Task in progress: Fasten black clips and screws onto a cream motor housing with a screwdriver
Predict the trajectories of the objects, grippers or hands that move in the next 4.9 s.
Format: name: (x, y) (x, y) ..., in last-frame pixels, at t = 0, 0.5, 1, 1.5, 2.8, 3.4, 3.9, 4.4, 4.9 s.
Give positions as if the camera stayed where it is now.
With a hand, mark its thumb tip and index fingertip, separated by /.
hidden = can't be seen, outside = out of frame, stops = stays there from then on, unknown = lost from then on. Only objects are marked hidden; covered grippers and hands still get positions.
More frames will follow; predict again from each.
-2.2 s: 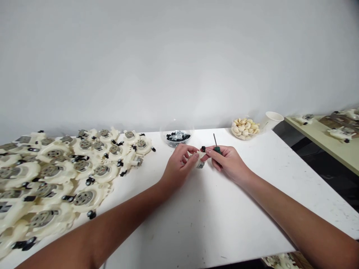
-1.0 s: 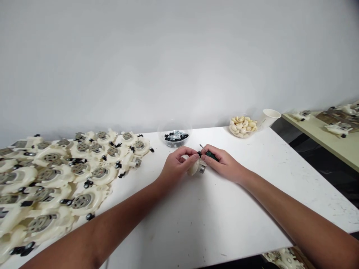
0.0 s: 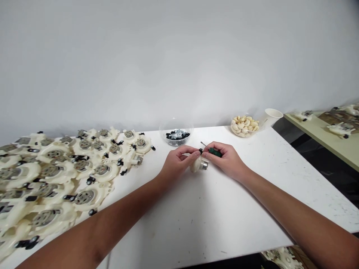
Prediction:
cream motor housing: (198, 163) (199, 163) (193, 156) (190, 156) stops
small black clip: (201, 151) (200, 151) (190, 145) (187, 144) stops
left hand: (200, 153)/(199, 155) (201, 154)/(199, 156) (192, 146)/(191, 150) (188, 145)/(188, 149) stops
right hand: (203, 154)/(205, 155) (203, 154)/(207, 157) (210, 149)/(211, 146) (211, 147)/(209, 144) (211, 147)/(209, 145) (211, 147)/(212, 151) (211, 149)/(209, 147) (209, 150)/(216, 158) (211, 151)/(212, 150)

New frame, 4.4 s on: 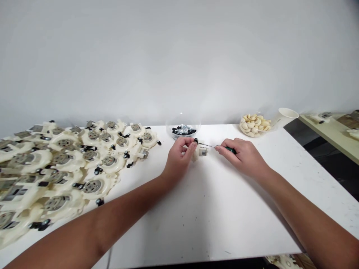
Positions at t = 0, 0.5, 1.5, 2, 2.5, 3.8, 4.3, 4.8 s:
left hand: (197, 143)/(196, 145) (197, 142)/(195, 143) (203, 149)/(204, 148) (202, 152)/(202, 150) (200, 153)/(202, 151) (201, 155)/(202, 154) stops
right hand: (217, 148)/(224, 156) (219, 149)/(220, 147) (217, 149)/(218, 147) (218, 150)/(217, 147) (218, 151)/(217, 148) (217, 151)/(216, 151) stops

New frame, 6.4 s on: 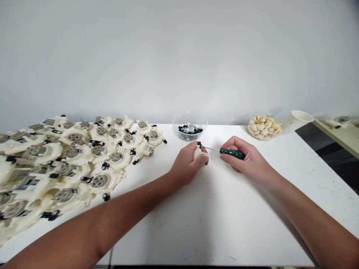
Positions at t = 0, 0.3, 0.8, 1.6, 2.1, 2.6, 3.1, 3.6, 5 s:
cream motor housing: (199, 154) (199, 154) (200, 157) (200, 156) (200, 155) (200, 155) (199, 154) (206, 159) (198, 150)
small black clip: (199, 143) (199, 145) (200, 146) (201, 146) (200, 145) (199, 143) (201, 143) (210, 146) (199, 141)
left hand: (205, 156)/(207, 156) (205, 156)/(207, 158) (206, 159)/(209, 159) (206, 157)/(209, 161) (207, 157)/(209, 158) (205, 156)/(210, 155) (210, 163)/(207, 150) (216, 170)/(212, 142) (217, 154)/(207, 150)
right hand: (220, 153)/(224, 153) (222, 159)/(223, 158) (221, 150)/(226, 159) (221, 160)/(224, 159) (219, 156)/(224, 157) (222, 156)/(220, 153) (220, 155)/(225, 154) (218, 161)/(215, 158) (224, 154)/(221, 147)

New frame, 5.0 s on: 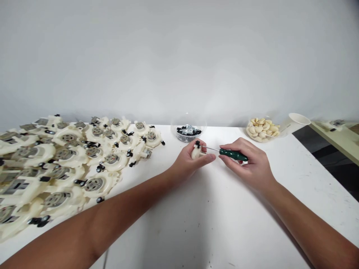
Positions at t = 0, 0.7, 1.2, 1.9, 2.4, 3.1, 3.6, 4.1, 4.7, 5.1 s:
green-handled screwdriver: (227, 152) (226, 154) (228, 155) (230, 156) (228, 154) (225, 153) (228, 159) stops
left hand: (217, 156)/(205, 152) (215, 155)/(206, 153) (218, 156)/(207, 155) (212, 156)/(207, 156) (210, 156)/(204, 156) (207, 153)/(203, 155) (208, 158)/(204, 158) stops
right hand: (223, 157)/(221, 150) (224, 157)/(219, 151) (226, 160)/(220, 153) (224, 161)/(225, 155) (220, 156)/(224, 157) (219, 157)/(221, 154) (221, 162)/(226, 160) (218, 157)/(227, 164) (220, 165)/(225, 164) (217, 159)/(228, 165)

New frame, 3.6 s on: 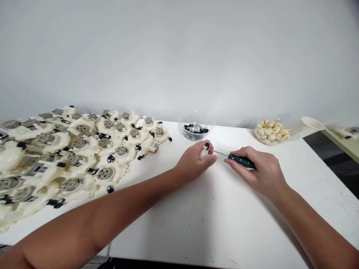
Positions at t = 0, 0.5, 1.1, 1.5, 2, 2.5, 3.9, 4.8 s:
right hand: (228, 161)/(234, 160) (225, 156)/(234, 163) (227, 164)/(232, 163) (225, 158)/(235, 164) (225, 158)/(229, 160) (226, 164)/(223, 163) (224, 162)/(230, 170) (223, 163)/(225, 161)

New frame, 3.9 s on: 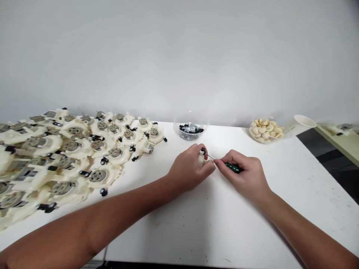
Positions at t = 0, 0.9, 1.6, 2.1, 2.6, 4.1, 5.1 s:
green-handled screwdriver: (227, 164) (224, 160) (226, 158) stops
cream motor housing: (202, 158) (200, 156) (198, 153) (199, 154) (199, 153) (198, 151) (201, 155)
small black clip: (204, 150) (202, 148) (201, 145) (201, 145) (201, 145) (200, 143) (201, 146)
left hand: (210, 162)/(205, 161) (210, 158)/(206, 157) (210, 155)/(205, 156) (210, 155)/(206, 156) (213, 156)/(206, 155) (215, 156)/(207, 152) (215, 160)/(206, 155)
right hand: (218, 162)/(224, 170) (217, 162)/(219, 161) (220, 160)/(218, 156) (221, 160)/(219, 156) (222, 161)/(219, 157) (224, 160)/(222, 153) (222, 161)/(222, 154)

